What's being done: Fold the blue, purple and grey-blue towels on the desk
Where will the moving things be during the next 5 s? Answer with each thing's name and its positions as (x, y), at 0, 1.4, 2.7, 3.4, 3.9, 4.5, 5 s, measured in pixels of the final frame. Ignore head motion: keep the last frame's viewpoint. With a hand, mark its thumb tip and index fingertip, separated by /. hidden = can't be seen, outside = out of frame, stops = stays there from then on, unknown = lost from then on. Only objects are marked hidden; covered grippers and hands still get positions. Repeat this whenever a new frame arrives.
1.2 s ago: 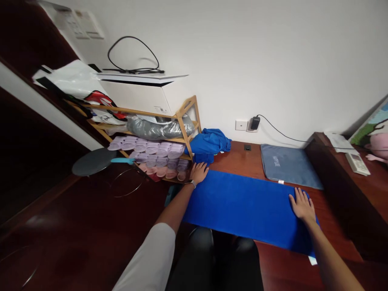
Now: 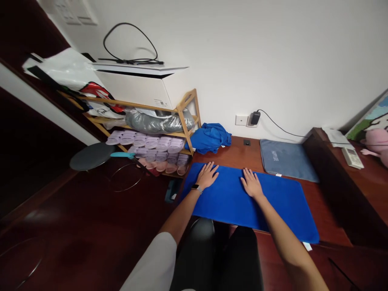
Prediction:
blue towel: (244, 199) (241, 196) (240, 198) (242, 198) (238, 195) (229, 196) (207, 197)
left hand: (216, 173)/(216, 165) (212, 170)/(209, 163) (213, 190)/(212, 179) (205, 197)/(204, 188) (317, 248)/(324, 247) (272, 229)/(270, 213) (179, 209)/(179, 205)
right hand: (244, 178)/(246, 170) (272, 182)/(276, 176) (263, 197)/(267, 188) (300, 201)/(298, 195) (295, 183)/(296, 183) (277, 165)/(272, 165) (194, 165)/(195, 162)

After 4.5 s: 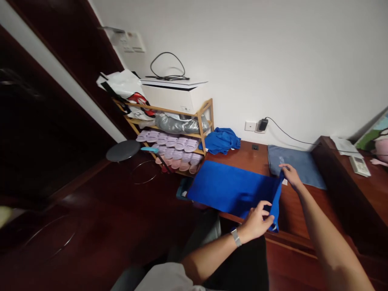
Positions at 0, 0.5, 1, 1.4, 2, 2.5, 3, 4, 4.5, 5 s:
blue towel: (235, 191) (215, 191) (216, 189) (210, 184) (243, 211) (240, 186) (238, 190) (242, 190) (239, 195) (239, 192)
left hand: (272, 218)/(271, 205) (191, 197)/(191, 195) (187, 195)/(187, 198) (181, 184)/(179, 187) (203, 164)/(199, 160) (223, 153)/(225, 153) (224, 201)/(226, 191) (233, 184)/(234, 177) (226, 167)/(226, 163) (222, 165)/(220, 164)
right hand: (281, 167)/(277, 167) (206, 163)/(206, 160) (204, 163)/(203, 162) (225, 157)/(226, 156) (303, 200)/(305, 196) (267, 165)/(266, 163) (253, 210)/(258, 198) (261, 191)/(265, 183) (264, 180)/(264, 179) (268, 174)/(268, 178)

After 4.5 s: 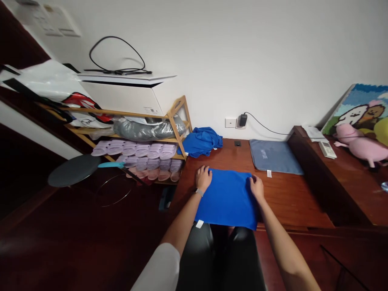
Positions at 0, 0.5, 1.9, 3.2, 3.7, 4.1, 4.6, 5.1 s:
blue towel: (229, 198) (228, 196) (228, 196) (227, 193) (226, 190) (227, 193) stops
left hand: (210, 171)/(210, 166) (207, 169)/(205, 169) (214, 176)/(213, 168) (214, 177)/(212, 168) (235, 196)/(235, 186) (210, 192)/(209, 181) (203, 197)/(202, 186) (224, 213)/(224, 200)
right hand: (251, 177)/(251, 175) (254, 173)/(254, 175) (242, 179)/(245, 172) (241, 177)/(243, 170) (238, 192)/(239, 182) (238, 194)/(240, 184) (250, 202)/(254, 191) (230, 210)/(232, 198)

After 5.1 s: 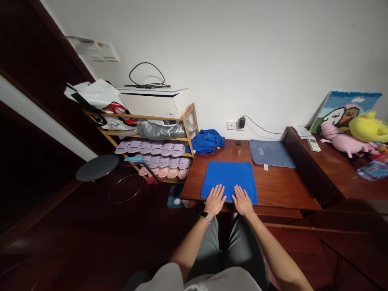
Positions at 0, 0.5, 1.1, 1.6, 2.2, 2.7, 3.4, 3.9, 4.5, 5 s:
blue towel: (230, 181) (230, 181) (230, 184) (230, 184) (231, 184) (244, 197) (275, 137) (268, 150) (270, 154) (270, 154)
left hand: (227, 196)/(227, 187) (220, 186)/(220, 178) (219, 172)/(218, 165) (210, 166)/(208, 159) (202, 200)/(208, 197) (208, 189)/(210, 187) (252, 124)/(253, 122) (252, 159)/(256, 159) (233, 160)/(236, 158) (214, 147)/(213, 145)
right hand: (232, 195)/(233, 186) (243, 187)/(246, 179) (242, 173)/(244, 167) (245, 168)/(247, 163) (258, 208)/(250, 201) (288, 203)/(283, 197) (312, 126)/(312, 127) (289, 161)/(287, 160) (280, 171)/(279, 167) (263, 182)/(262, 182)

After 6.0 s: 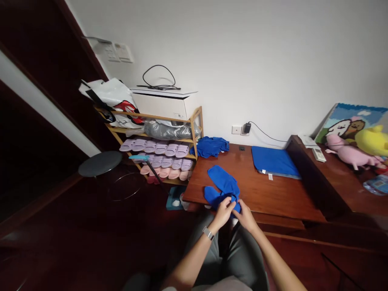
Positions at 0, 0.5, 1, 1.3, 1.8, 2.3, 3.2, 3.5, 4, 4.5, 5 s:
blue towel: (222, 188) (246, 222) (242, 212) (242, 228) (247, 221) (253, 220) (239, 193) (241, 191) (242, 192) (242, 193) (238, 190)
left hand: (234, 200)/(236, 201) (233, 204)/(238, 198) (207, 199)/(200, 198) (186, 195)/(186, 195) (174, 189)/(181, 187) (164, 179)/(167, 176) (202, 164)/(202, 165) (204, 164)/(205, 163) (209, 172)/(209, 166) (210, 173)/(208, 166) (209, 169)/(209, 164)
right hand: (232, 206)/(232, 202) (254, 205)/(247, 200) (294, 215)/(302, 215) (299, 247)/(305, 244) (327, 236)/(328, 231) (344, 230)/(345, 224) (284, 180)/(284, 179) (276, 178)/(277, 176) (267, 178)/(270, 176) (249, 178)/(251, 172) (278, 179)/(281, 176)

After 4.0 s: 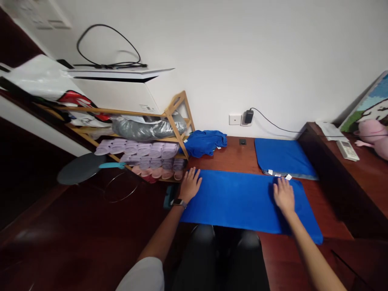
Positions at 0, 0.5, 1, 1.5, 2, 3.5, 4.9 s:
left hand: (202, 178)/(201, 169) (203, 178)/(201, 168) (202, 173)/(202, 165) (202, 177)/(201, 168) (218, 179)/(219, 170) (188, 190)/(188, 179) (224, 199)/(225, 188)
right hand: (274, 183)/(277, 178) (251, 182)/(253, 173) (287, 183)/(290, 177) (271, 185)/(271, 177) (257, 182)/(257, 172) (291, 201)/(294, 192) (239, 203)/(240, 191)

